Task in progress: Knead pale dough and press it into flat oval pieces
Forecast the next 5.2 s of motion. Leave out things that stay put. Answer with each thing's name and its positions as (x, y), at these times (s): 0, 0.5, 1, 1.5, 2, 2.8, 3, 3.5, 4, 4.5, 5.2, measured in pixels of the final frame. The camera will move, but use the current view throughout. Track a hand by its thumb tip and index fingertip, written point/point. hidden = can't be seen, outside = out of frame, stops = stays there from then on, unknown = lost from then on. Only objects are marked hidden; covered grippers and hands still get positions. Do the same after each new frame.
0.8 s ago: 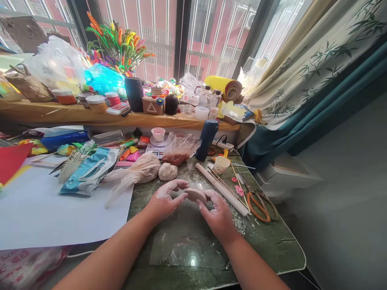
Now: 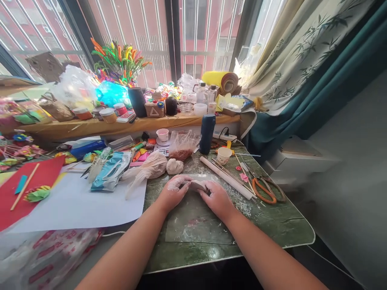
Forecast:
right hand: (200, 190)/(201, 191) (200, 190)/(202, 193) (198, 192)/(198, 190) (200, 192)/(197, 188) (201, 190)/(198, 188) (202, 189)/(199, 185) (200, 191)/(198, 185) (202, 188)/(199, 186) (202, 190)/(199, 187) (205, 188)/(202, 186) (203, 188)/(200, 181)

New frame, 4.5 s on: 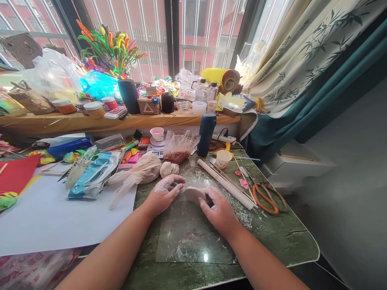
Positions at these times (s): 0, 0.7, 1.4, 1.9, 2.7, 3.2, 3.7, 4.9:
left hand: (183, 186)/(185, 183) (186, 192)/(189, 188) (184, 187)/(187, 180) (186, 192)/(189, 188) (187, 198)/(191, 189) (187, 193)/(189, 187) (187, 194)/(189, 187) (189, 194)/(194, 189)

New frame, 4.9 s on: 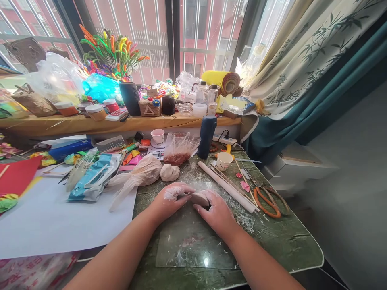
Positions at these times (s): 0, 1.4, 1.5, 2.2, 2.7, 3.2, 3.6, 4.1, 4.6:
left hand: (190, 197)/(195, 192) (187, 196)/(192, 191) (186, 196)/(190, 191) (190, 204)/(194, 194) (193, 205)/(195, 197) (195, 202)/(197, 201) (195, 204)/(197, 201) (196, 205)/(199, 201) (197, 207)/(197, 202)
right hand: (199, 204)/(196, 198) (198, 205)/(201, 207) (198, 204)/(201, 206) (201, 202)/(198, 196) (201, 204)/(196, 201) (198, 206)/(195, 199) (197, 207)/(196, 197) (197, 209)/(195, 208) (199, 208)/(197, 205)

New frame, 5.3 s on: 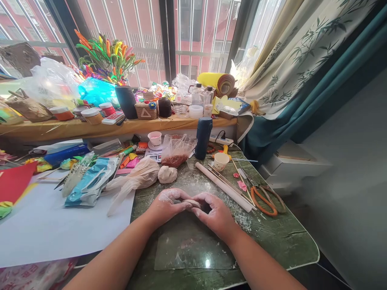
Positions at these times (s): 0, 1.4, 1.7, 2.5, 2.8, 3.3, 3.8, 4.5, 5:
flat oval piece of pale dough: (192, 205) (192, 200) (194, 201) (192, 197) (192, 198) (190, 204) (195, 203) (193, 205) (190, 208)
left hand: (192, 204)/(193, 203) (181, 188)/(185, 188) (186, 201)/(190, 193) (193, 202)/(188, 193) (193, 203)/(189, 195) (192, 205)/(187, 198) (189, 206)/(189, 203) (193, 211)/(193, 205) (195, 209)/(196, 206)
right hand: (194, 209)/(193, 202) (198, 205)/(196, 203) (197, 206)/(194, 200) (194, 210)/(197, 213) (196, 209)/(196, 212) (196, 211)/(196, 214) (198, 208)/(196, 210) (196, 210)/(195, 208) (195, 212)/(196, 214)

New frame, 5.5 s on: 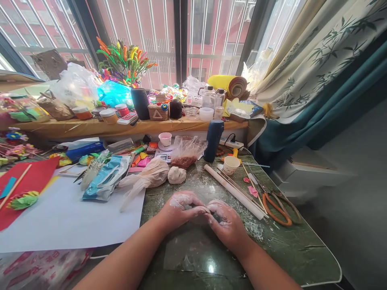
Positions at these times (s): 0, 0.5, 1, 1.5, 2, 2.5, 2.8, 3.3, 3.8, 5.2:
flat oval piece of pale dough: (201, 213) (206, 203) (204, 202) (205, 204) (201, 204) (206, 205) (204, 205) (202, 201) (205, 202) (269, 170)
left hand: (207, 212)/(207, 211) (194, 194)/(196, 188) (194, 201)/(199, 194) (193, 205)/(198, 194) (195, 205)/(200, 199) (194, 197)/(196, 188) (192, 193)/(194, 187) (197, 211)/(201, 191) (195, 204)/(199, 193) (191, 187)/(193, 186)
right hand: (207, 215)/(205, 216) (206, 204)/(207, 207) (204, 207)/(204, 205) (206, 209)/(207, 210) (204, 208)/(203, 204) (204, 208)/(203, 207) (204, 208)/(204, 208) (205, 208)/(203, 203) (207, 206)/(205, 201) (250, 186)/(258, 161)

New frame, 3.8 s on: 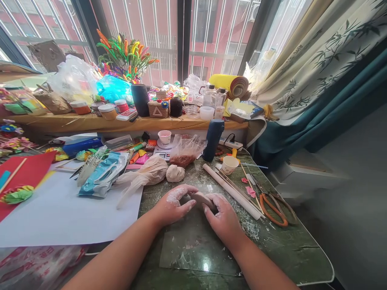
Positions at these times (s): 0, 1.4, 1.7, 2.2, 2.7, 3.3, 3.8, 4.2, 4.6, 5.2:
flat oval piece of pale dough: (203, 201) (269, 171) (199, 202) (199, 203) (205, 190) (190, 209) (194, 207) (188, 197) (192, 194) (197, 196)
left hand: (193, 203)/(198, 192) (189, 186)/(191, 185) (190, 188)/(192, 187) (200, 218)/(202, 191) (196, 201)/(193, 176) (195, 203)/(196, 190) (196, 222)/(204, 203) (194, 204)/(198, 187) (198, 201)/(192, 180) (197, 196)/(192, 196)
right hand: (205, 205)/(203, 201) (250, 187)/(259, 162) (213, 210)/(212, 189) (204, 209)/(200, 193) (209, 183)/(209, 180) (207, 216)/(202, 211) (213, 205)/(209, 204) (197, 199)/(197, 188) (201, 192)/(199, 191) (202, 195)/(197, 192)

